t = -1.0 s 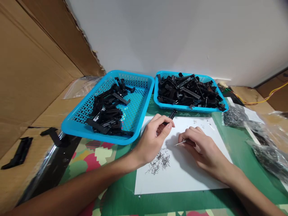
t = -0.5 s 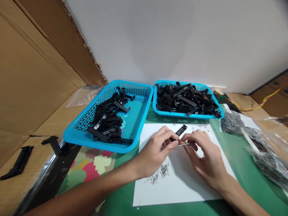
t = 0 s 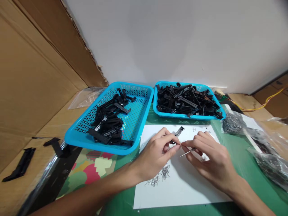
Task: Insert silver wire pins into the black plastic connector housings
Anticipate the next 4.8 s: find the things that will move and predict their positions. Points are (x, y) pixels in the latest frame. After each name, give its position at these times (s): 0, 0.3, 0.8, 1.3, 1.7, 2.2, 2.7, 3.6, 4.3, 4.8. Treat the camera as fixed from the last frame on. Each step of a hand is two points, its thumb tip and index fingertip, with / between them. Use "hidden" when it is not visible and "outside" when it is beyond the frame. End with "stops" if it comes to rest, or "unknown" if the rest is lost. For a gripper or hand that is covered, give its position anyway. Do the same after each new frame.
black plastic connector housing: (177, 134) (180, 132) (183, 136) (185, 139) (184, 143) (182, 144) (179, 148) (184, 142) hidden hidden
thin metal pick tool: (188, 152) (196, 158) (191, 164) (195, 157) (195, 152) (196, 136) (189, 135) (205, 147) (147, 89) (119, 115)
left hand: (180, 145)/(182, 146) (179, 142)/(178, 138) (180, 145)/(177, 141) (184, 145)/(178, 146) (184, 151)/(181, 145) (174, 151)/(179, 149) (176, 153)/(179, 152) (175, 147)/(179, 143) (161, 133)/(168, 136) (163, 138)/(168, 143)
right hand: (188, 147)/(184, 150) (190, 146)/(186, 147) (188, 149)/(182, 148) (186, 150)/(183, 150) (187, 145)/(185, 149) (198, 136)/(189, 134) (181, 140)/(182, 144) (195, 142)/(191, 140) (145, 89)/(145, 92) (117, 119)/(120, 117)

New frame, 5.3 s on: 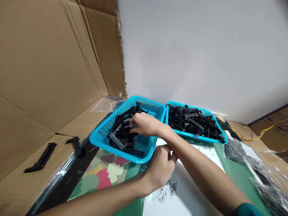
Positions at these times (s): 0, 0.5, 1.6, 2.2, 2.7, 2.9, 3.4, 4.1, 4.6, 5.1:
black plastic connector housing: hidden (176, 133) (182, 136) (181, 137) (182, 137) (182, 137) (188, 144) stops
thin metal pick tool: (131, 126) (190, 131) (178, 163) (179, 163) (184, 159) (180, 163) (197, 153) (200, 169) (206, 171) (204, 163)
left hand: (174, 153)/(174, 162) (173, 146)/(179, 145) (183, 143)/(183, 148) (183, 143)/(186, 150) (182, 143)/(185, 150) (183, 143)/(186, 150) (191, 153)/(191, 160) (189, 151)/(191, 157) (189, 151)/(191, 157) (190, 154)/(190, 158)
right hand: (132, 132)/(132, 128) (184, 132)/(184, 134) (180, 167)/(179, 169) (189, 163)/(186, 167) (183, 164)/(182, 164) (183, 163)/(181, 166) (193, 155)/(192, 160) (194, 158)/(192, 155) (198, 157)/(191, 155) (194, 157)/(191, 156)

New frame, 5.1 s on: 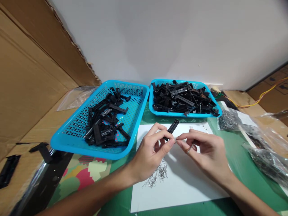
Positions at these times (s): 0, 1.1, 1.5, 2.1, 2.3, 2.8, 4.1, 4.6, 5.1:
black plastic connector housing: (171, 128) (179, 137) (180, 138) (177, 138) (179, 139) (179, 143) (173, 145) (176, 148) (181, 138)
thin metal pick tool: (190, 148) (198, 164) (195, 162) (193, 162) (193, 155) (195, 152) (185, 134) (185, 135) (215, 117)
left hand: (175, 141)/(175, 145) (182, 153)/(172, 138) (183, 154)/(172, 144) (182, 155)/(169, 147) (183, 155)/(169, 144) (178, 148)/(177, 141) (173, 149)/(174, 150) (174, 152)/(177, 152) (174, 142)/(174, 139)
right hand: (179, 143)/(176, 142) (182, 150)/(183, 157) (181, 151)/(182, 158) (179, 152)/(183, 163) (180, 152)/(175, 149) (185, 146)/(181, 149) (177, 140)/(177, 147) (179, 140)/(179, 148) (210, 118)/(204, 118)

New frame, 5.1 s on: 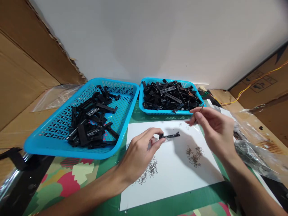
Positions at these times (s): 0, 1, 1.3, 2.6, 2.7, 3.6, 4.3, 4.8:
black plastic connector housing: (170, 136) (167, 131) (169, 135) (168, 146) stops
thin metal pick tool: (199, 114) (187, 140) (184, 148) (182, 139) (182, 139) (183, 129) stops
left hand: (163, 140)/(164, 137) (166, 142)/(172, 146) (168, 142)/(166, 154) (171, 152)/(171, 148) (171, 153)/(171, 147) (168, 151)/(172, 151) (170, 155)/(173, 154) (167, 150)/(173, 147)
right hand: (195, 115)/(190, 116) (179, 143)/(177, 146) (173, 146)/(169, 150) (176, 144)/(182, 150) (176, 144)/(182, 149) (183, 130)/(177, 130) (177, 131)/(177, 136) (177, 132)/(176, 137)

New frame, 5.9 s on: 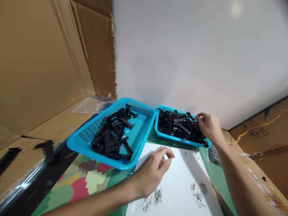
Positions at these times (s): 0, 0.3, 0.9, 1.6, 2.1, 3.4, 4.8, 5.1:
black plastic connector housing: (126, 122) (126, 122) (126, 122) (174, 136) (171, 151) (170, 148) stops
thin metal pick tool: (167, 123) (160, 115) (131, 123) (187, 143) (178, 162) (181, 158) (185, 172) (188, 176)
left hand: (172, 159)/(175, 161) (170, 160)/(174, 164) (169, 158)/(172, 163) (172, 148)/(170, 137) (177, 153)/(179, 151) (175, 156)/(177, 162) (178, 158)/(179, 163) (175, 155)/(174, 166)
right hand: (196, 114)/(196, 117) (157, 115)/(155, 115) (128, 129)/(134, 126) (175, 139)/(178, 147) (180, 155)/(175, 162) (177, 160)/(177, 166) (181, 160)/(178, 160) (182, 165)/(176, 159)

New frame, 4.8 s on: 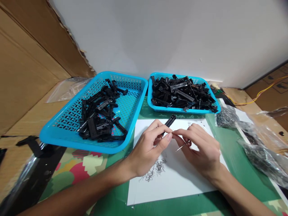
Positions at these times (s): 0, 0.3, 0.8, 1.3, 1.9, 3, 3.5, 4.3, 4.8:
black plastic connector housing: (168, 124) (166, 122) (168, 122) (172, 125) (173, 130) (177, 136) (174, 140) (175, 126) (171, 122)
thin metal pick tool: (182, 147) (186, 153) (188, 145) (191, 154) (183, 155) hidden (185, 128) (212, 112) (203, 123)
left hand: (173, 134)/(176, 138) (170, 132)/(169, 142) (170, 133)/(171, 142) (172, 137)/(169, 119) (167, 141)/(175, 125) (172, 141)/(176, 136) (172, 143)/(175, 143) (169, 131)/(170, 129) (169, 130)/(170, 129)
right hand: (177, 135)/(173, 136) (178, 140)/(170, 136) (177, 136)/(174, 138) (181, 138)/(179, 144) (179, 142)/(175, 149) (185, 132)/(174, 129) (177, 132)/(178, 137) (210, 114)/(203, 113) (196, 125)/(196, 127)

